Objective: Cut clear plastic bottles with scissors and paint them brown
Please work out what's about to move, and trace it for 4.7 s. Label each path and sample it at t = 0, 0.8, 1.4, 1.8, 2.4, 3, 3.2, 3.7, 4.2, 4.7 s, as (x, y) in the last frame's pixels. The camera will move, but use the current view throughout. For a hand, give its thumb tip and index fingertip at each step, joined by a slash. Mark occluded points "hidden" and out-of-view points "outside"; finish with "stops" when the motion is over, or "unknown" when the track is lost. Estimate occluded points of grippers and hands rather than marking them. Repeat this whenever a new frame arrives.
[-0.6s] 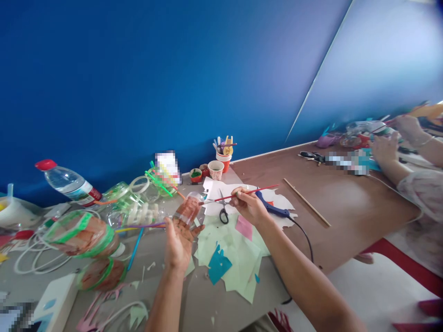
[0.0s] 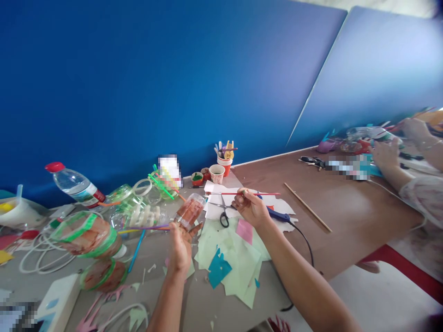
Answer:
brown-painted clear plastic bottle piece: (191, 213) (193, 213) (193, 216) (194, 213) (182, 206) (171, 200) (175, 204) (178, 204) (177, 204) (171, 202)
red paintbrush: (245, 194) (252, 197) (250, 202) (253, 201) stops
left hand: (172, 221)/(187, 206) (174, 221)/(190, 209) (175, 219)/(190, 208) (179, 209)/(193, 206) unknown
right hand: (243, 190)/(241, 192) (242, 191)/(234, 189) (237, 195)/(231, 193) stops

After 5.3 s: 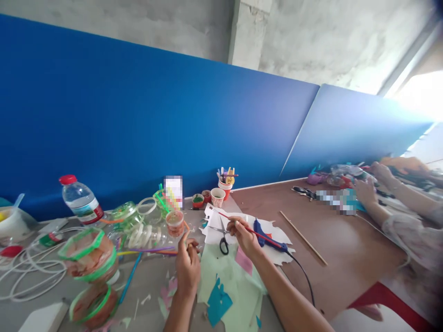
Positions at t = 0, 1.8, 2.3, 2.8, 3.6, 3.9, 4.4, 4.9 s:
red paintbrush: (247, 229) hidden (221, 186) (217, 199) stops
left hand: (191, 245)/(190, 232) (196, 244)/(194, 235) (196, 243)/(195, 235) (196, 244)/(196, 235) (195, 246)/(198, 237) (194, 247)/(201, 242) (194, 247)/(200, 241) (198, 248)/(204, 242)
right hand: (235, 221)/(229, 219) (211, 180)/(209, 188) (213, 184)/(213, 190) (209, 201)/(210, 201) (198, 226)/(193, 230) (146, 235)/(134, 238) (141, 241)/(130, 244) (150, 231)/(140, 236)

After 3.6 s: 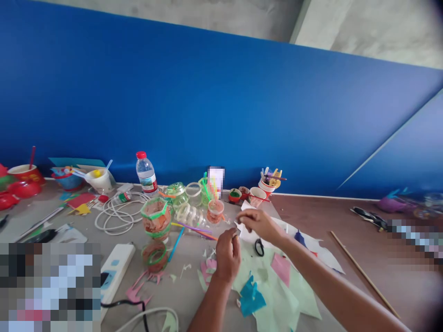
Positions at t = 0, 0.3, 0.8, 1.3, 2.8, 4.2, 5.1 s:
bunch of purple and orange straws: (201, 231) (201, 231) (201, 231) (201, 231) (193, 227) (201, 260) (195, 283)
left hand: (235, 237)/(237, 230) (234, 238)/(240, 234) (233, 237)/(239, 233) (236, 239)/(243, 235) (196, 218)/(196, 217) (208, 253)/(203, 252) (201, 270)/(197, 266)
right hand: (241, 220)/(235, 222) (193, 213)/(184, 213) (188, 218)/(179, 217) (196, 211)/(187, 212) (184, 207)/(184, 204) (186, 205)/(181, 207) (190, 235)/(180, 235)

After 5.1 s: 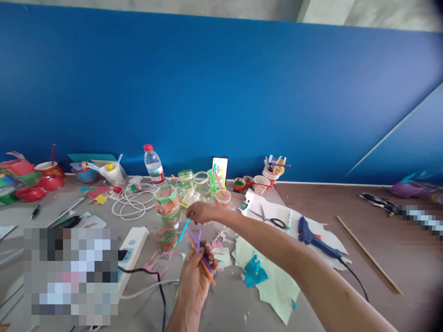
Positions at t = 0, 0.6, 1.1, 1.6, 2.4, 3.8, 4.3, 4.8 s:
bunch of purple and orange straws: (202, 258) (202, 267) (206, 268) (211, 268) (229, 238) (289, 182) (275, 191) (275, 191)
blue straw: (184, 230) (187, 228) (185, 225) (222, 217) (235, 235) (292, 179) (268, 190) (268, 190)
right hand: (196, 219)/(187, 219) (194, 237)/(184, 235) (194, 238)/(187, 229) (226, 228)/(213, 211) (221, 230)/(220, 235) (287, 167)/(285, 172) unknown

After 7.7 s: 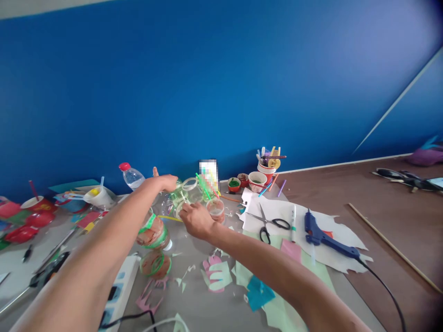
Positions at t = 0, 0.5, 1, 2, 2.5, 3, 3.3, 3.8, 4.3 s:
yellow straw: (170, 218) (170, 218) (169, 214) (167, 202) (236, 229) (239, 279) (239, 275) (224, 255) (227, 252)
clear ribbed plastic bottle piece: (184, 207) (183, 206) (183, 206) (213, 184) (253, 204) (241, 238) stops
left hand: (182, 180)/(180, 176) (173, 194)/(174, 184) (171, 191)/(171, 184) (191, 171)/(188, 174) (225, 194)/(232, 195) (239, 251)/(240, 247) (241, 249)/(246, 248) (224, 241)/(226, 233) (233, 247)/(229, 232)
right hand: (187, 219)/(185, 219) (184, 219)/(184, 220) (184, 221)/(183, 222) (222, 187)/(215, 188) (266, 208)/(256, 207) (252, 249)/(243, 249) (237, 239)/(238, 243) (242, 235)/(233, 221) (251, 229)/(239, 217)

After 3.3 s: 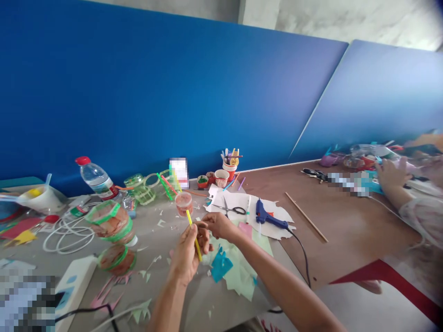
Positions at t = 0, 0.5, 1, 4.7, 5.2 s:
bunch of purple and orange straws: (237, 183) (237, 183) (237, 183) (217, 302) hidden
yellow straw: (194, 235) (185, 227) (187, 224) hidden hidden
left hand: (200, 224)/(205, 226) (187, 223)/(189, 216) (195, 226)/(193, 215) (194, 222)/(196, 214) (193, 222)/(194, 211)
right hand: (201, 225)/(202, 229) (206, 222)/(199, 212) (214, 216)/(205, 208) (225, 316)/(229, 311) unknown

